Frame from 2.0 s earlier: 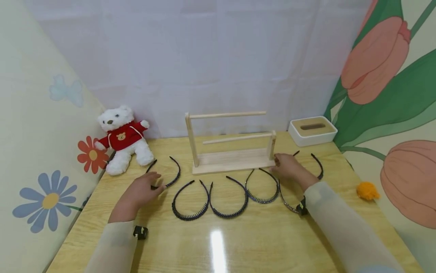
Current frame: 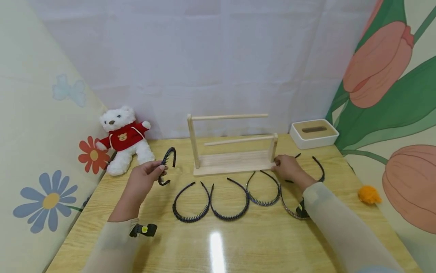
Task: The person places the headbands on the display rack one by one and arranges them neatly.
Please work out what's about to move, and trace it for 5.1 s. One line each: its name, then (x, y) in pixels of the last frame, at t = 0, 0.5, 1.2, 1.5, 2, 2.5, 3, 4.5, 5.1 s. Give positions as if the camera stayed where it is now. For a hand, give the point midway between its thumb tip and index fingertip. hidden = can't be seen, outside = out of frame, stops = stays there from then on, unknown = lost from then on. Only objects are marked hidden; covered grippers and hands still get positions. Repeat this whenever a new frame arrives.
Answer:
black toothed headband: (168, 164) (165, 168) (161, 124) (168, 101) (191, 99) (203, 123) (207, 131) stops
left hand: (153, 163) (146, 155) (133, 123) (141, 102) (169, 96) (185, 118) (191, 128) (178, 140) (176, 209)

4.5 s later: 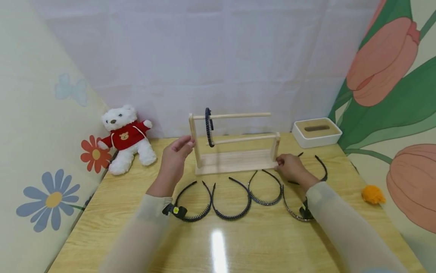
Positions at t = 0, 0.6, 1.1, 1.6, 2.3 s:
black toothed headband: (193, 202) (193, 202) (190, 198) (168, 182) (165, 149)
left hand: (180, 139) (177, 209) (166, 212) (157, 179) (146, 141)

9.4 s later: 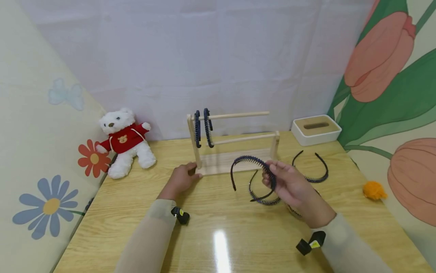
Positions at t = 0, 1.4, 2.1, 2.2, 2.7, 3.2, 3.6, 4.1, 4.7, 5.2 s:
black toothed headband: (253, 177) (263, 124) (229, 127) (228, 128) (224, 127) stops
right hand: (253, 165) (253, 118) (219, 120) (216, 120) (212, 120) (211, 121) (213, 121) (228, 136) (255, 194) (257, 203)

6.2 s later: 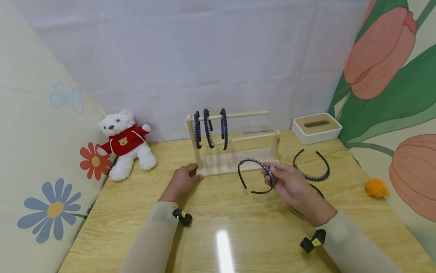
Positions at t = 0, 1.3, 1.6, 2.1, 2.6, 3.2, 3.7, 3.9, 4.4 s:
blue rhinestone toothed headband: (256, 174) (281, 117) (275, 124) (259, 123) (240, 126) stops
right hand: (251, 165) (274, 110) (266, 114) (246, 115) (228, 117) (225, 118) (226, 119) (232, 123) (267, 172)

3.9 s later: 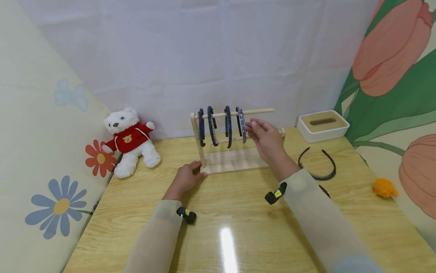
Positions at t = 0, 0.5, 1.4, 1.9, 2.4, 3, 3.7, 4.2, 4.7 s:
silver rhinestone toothed headband: (324, 192) (324, 192) (303, 202) (274, 208) (285, 181) (316, 125) (288, 116) (276, 121) (260, 123)
right hand: (237, 121) (271, 171) (297, 205) (268, 217) (275, 177) (309, 125) (281, 113) (264, 118) (246, 120)

